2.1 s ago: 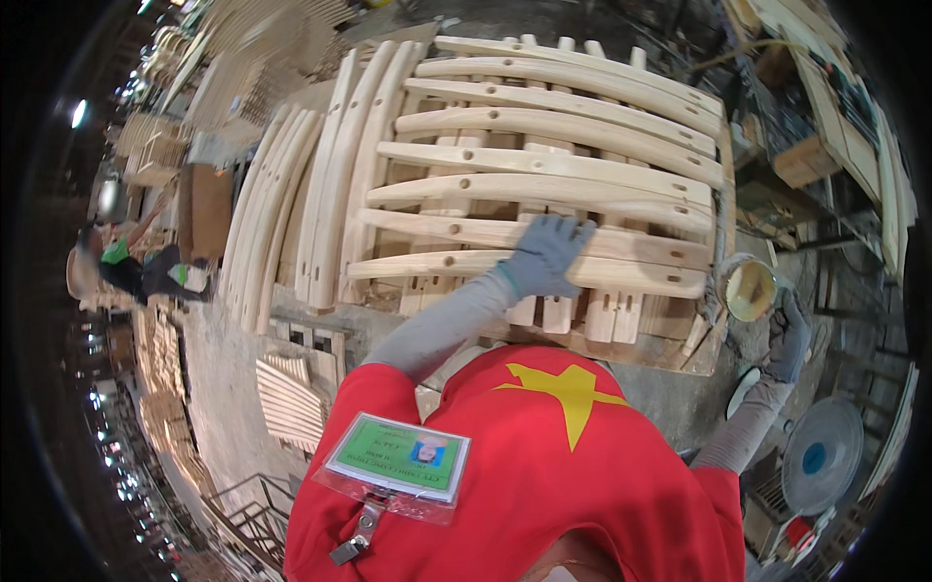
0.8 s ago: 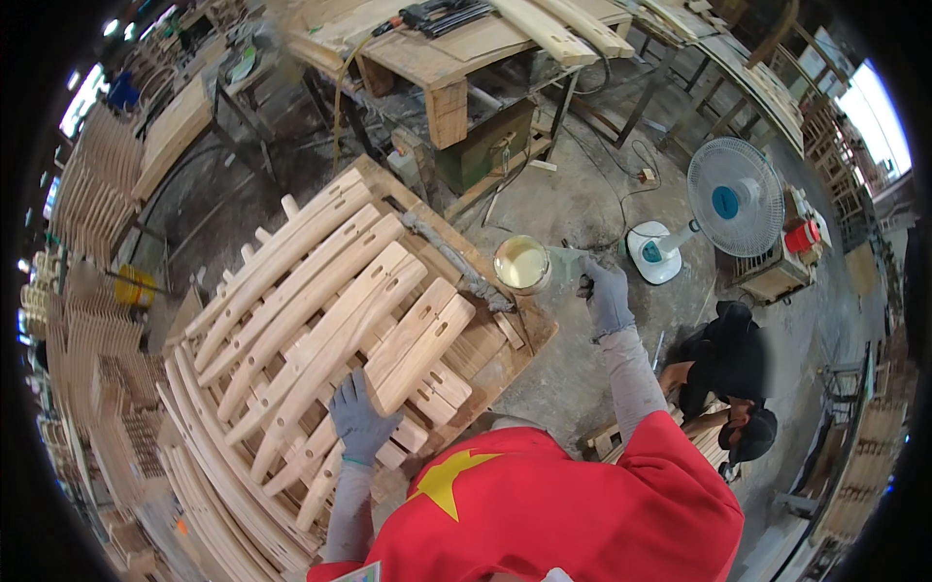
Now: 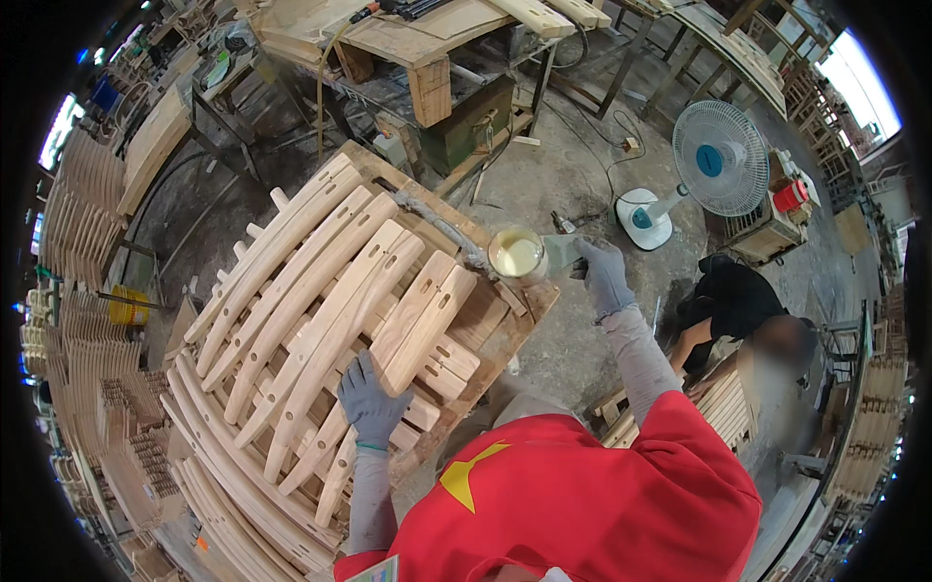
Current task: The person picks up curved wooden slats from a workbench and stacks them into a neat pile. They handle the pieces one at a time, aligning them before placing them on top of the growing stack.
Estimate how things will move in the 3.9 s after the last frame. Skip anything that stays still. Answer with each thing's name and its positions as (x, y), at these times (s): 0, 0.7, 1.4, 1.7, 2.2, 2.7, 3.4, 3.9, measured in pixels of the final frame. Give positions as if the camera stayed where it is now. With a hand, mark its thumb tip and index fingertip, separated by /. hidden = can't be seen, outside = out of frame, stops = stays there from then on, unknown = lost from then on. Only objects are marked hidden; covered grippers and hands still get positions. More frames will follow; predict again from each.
plastic jug of glue: (521, 255) (517, 83) (465, 65) (468, 58) (468, 58) hidden hidden hidden
left hand: (406, 392)/(364, 352) (399, 393)/(355, 360) (403, 404)/(359, 381) (397, 402)/(352, 374) (395, 390)/(345, 364) (387, 375)/(359, 343) (396, 430)/(368, 409) (414, 452)/(377, 440)
right hand: (577, 239)/(572, 244) (549, 89)/(547, 90) (474, 54)/(474, 57) (494, 72)/(494, 73) (576, 299)/(578, 303) (575, 428)/(571, 429) (562, 343)/(563, 332) (519, 289)/(528, 283)

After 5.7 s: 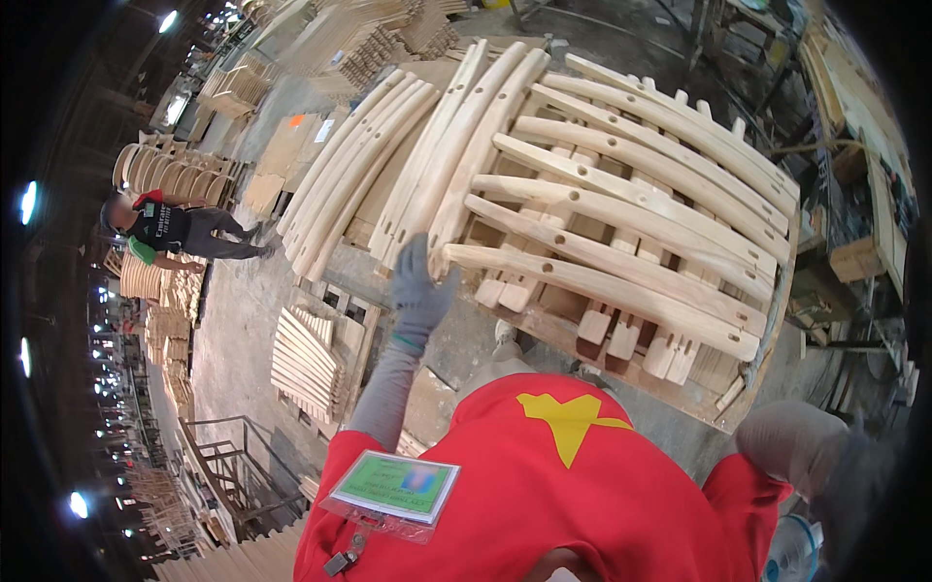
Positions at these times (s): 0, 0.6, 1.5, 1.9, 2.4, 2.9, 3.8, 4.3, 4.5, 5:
pair of curved wooden slats: (428, 153) (438, 141) (711, 246) (733, 253) (732, 217) (734, 245) stops
pair of curved wooden slats: hidden hidden (437, 150) (437, 150) (437, 150) (442, 169) (431, 162) (414, 139) (444, 135) (613, 189)
pair of curved wooden slats: (470, 153) (470, 153) (470, 153) (470, 153) (470, 153) (468, 165) (449, 158) (440, 155) (480, 158) (663, 221)
left hand: (454, 268)/(422, 231) (465, 181)/(435, 139) (726, 276)/(689, 225) (717, 299)/(698, 274) (436, 235)/(413, 210) (395, 238)/(399, 236) (378, 229)/(383, 221) (351, 220)/(370, 196) (361, 218)/(388, 189) (536, 280)/(557, 242)

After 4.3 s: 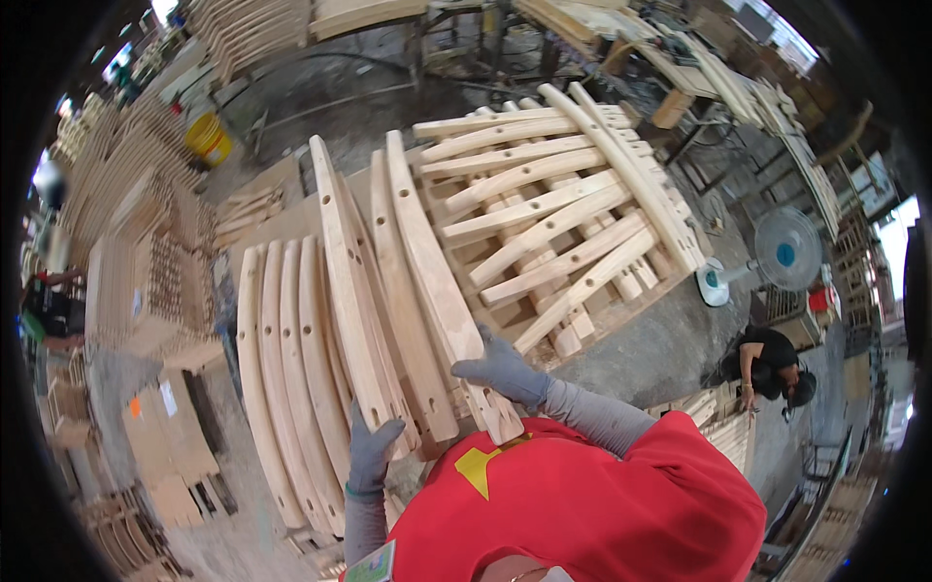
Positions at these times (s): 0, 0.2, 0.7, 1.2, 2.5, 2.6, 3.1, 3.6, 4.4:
pair of curved wooden slats: (361, 298) (409, 265) (572, 200) (591, 187) (573, 208) stops
pair of curved wooden slats: (430, 284) (489, 251) (616, 193) stops
pair of curved wooden slats: hidden (376, 288) (376, 288) (376, 288) (390, 287) (389, 287) (449, 244) (534, 226) (528, 223)
left hand: (399, 425)/(375, 390) (432, 405)/(407, 360) (606, 294)/(576, 265) (636, 281)/(609, 269) (419, 343)/(365, 333) (418, 338)/(357, 322) (491, 270)/(418, 253) (586, 259)/(561, 224) (446, 382)/(383, 376)
right hand: (458, 367)/(469, 327) (505, 345)/(515, 297) (640, 253)/(628, 230) (629, 249)/(631, 211) (568, 284)/(565, 258) (546, 306)/(542, 279) (591, 293)/(588, 265) (628, 278)/(624, 251) (567, 316)/(544, 298)

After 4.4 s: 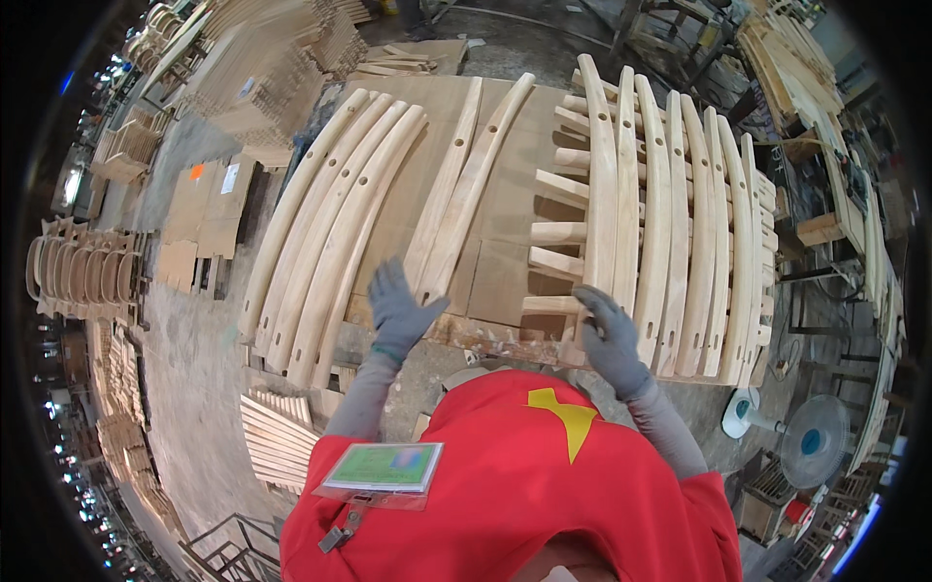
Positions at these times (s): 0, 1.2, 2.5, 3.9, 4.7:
pair of curved wooden slats: (459, 189) (493, 214) (665, 126) (648, 118) hidden
bunch of four curved wooden slats: (323, 226) (323, 226) (323, 226) (338, 232) (458, 233)
left hand: (447, 302)/(398, 259) (421, 268)/(426, 244) (473, 330)/(468, 313) (306, 237)/(314, 234) (444, 249)/(427, 230)
right hand: (587, 323)/(578, 291) (467, 193)/(511, 167) (712, 170)/(705, 122) (353, 284)/(388, 264) (496, 239)/(529, 231)

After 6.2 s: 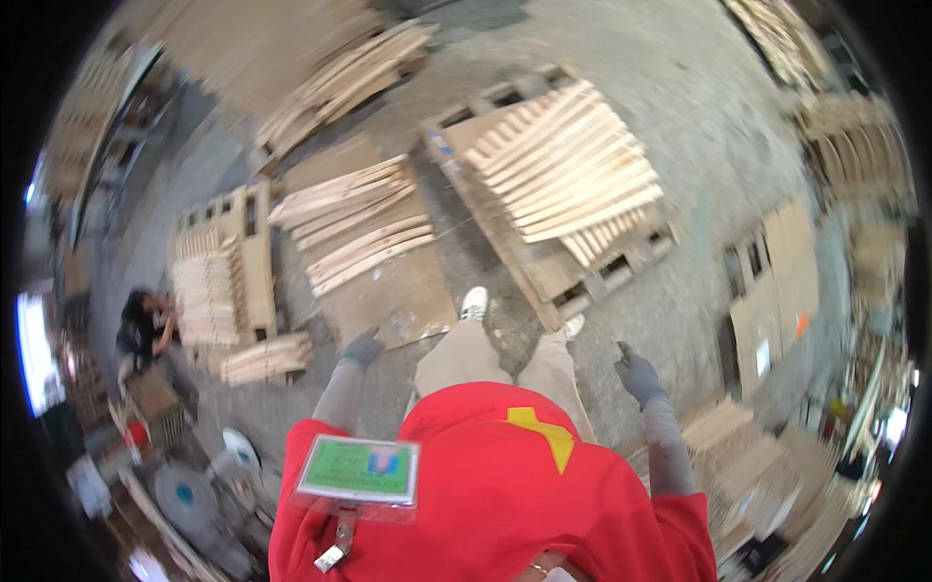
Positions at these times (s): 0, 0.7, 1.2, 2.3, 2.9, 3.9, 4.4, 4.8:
left hand: (386, 341)/(378, 320) (473, 451)/(456, 441) (414, 423)/(413, 423) (325, 434)/(320, 425) (342, 456)/(342, 446) (370, 456)/(382, 455) (369, 489)/(371, 488) (347, 565)/(350, 567)
right hand: (619, 365)/(621, 343) (637, 298)/(632, 270) (608, 315)/(605, 280) (477, 238)/(479, 236) (352, 248)/(357, 241) (323, 249)/(324, 246) (302, 391)/(305, 387) (301, 430)/(303, 427)

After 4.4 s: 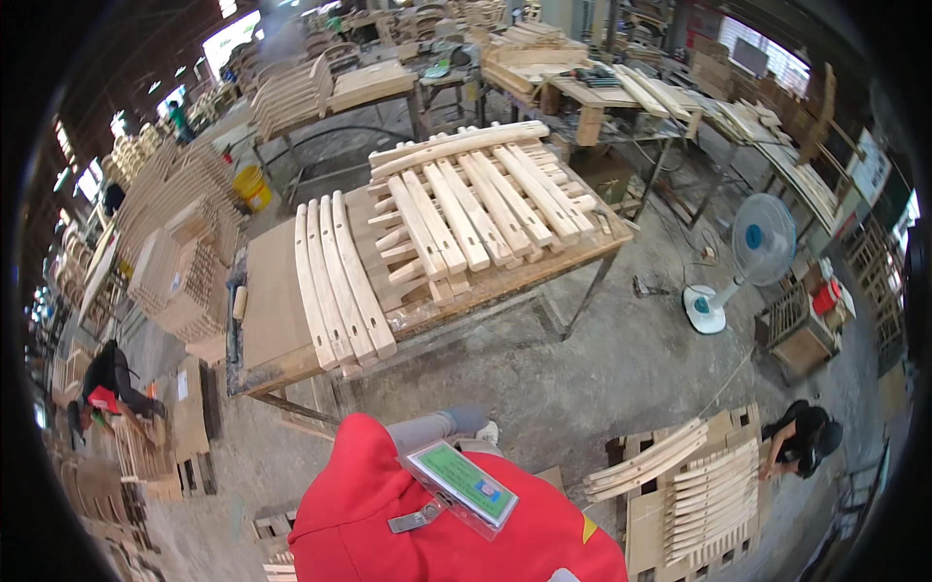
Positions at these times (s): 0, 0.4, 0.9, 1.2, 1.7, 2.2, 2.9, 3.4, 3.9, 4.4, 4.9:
pair of curved wooden slats: (459, 145) (459, 145) (459, 145) (459, 145) (459, 145) (459, 145) (471, 153) (500, 196) (494, 213) (499, 212) (501, 205)
pair of curved wooden slats: (641, 90) (641, 90) (641, 90) (641, 90) (641, 90) (641, 90) (641, 90) (641, 90) (638, 94) (644, 88) (574, 87)
left hand: (485, 426)/(489, 417) (516, 324)/(519, 309) (514, 237)/(503, 214) (540, 205)/(519, 183) (535, 194)/(520, 177) (537, 192)/(522, 177) (489, 155)/(465, 135) (506, 201)/(485, 174) (504, 195)/(480, 194) (507, 195)/(484, 195) (517, 179)/(496, 188)
right hand: (565, 504)/(564, 502) (578, 458)/(579, 455) (621, 321)/(619, 319) (629, 236)/(624, 234) (627, 171)/(624, 176) (608, 192)/(604, 197) (660, 211)/(657, 213) (698, 164)/(696, 162) (630, 96)/(637, 90) (631, 80)/(630, 86) (591, 97)/(575, 86)

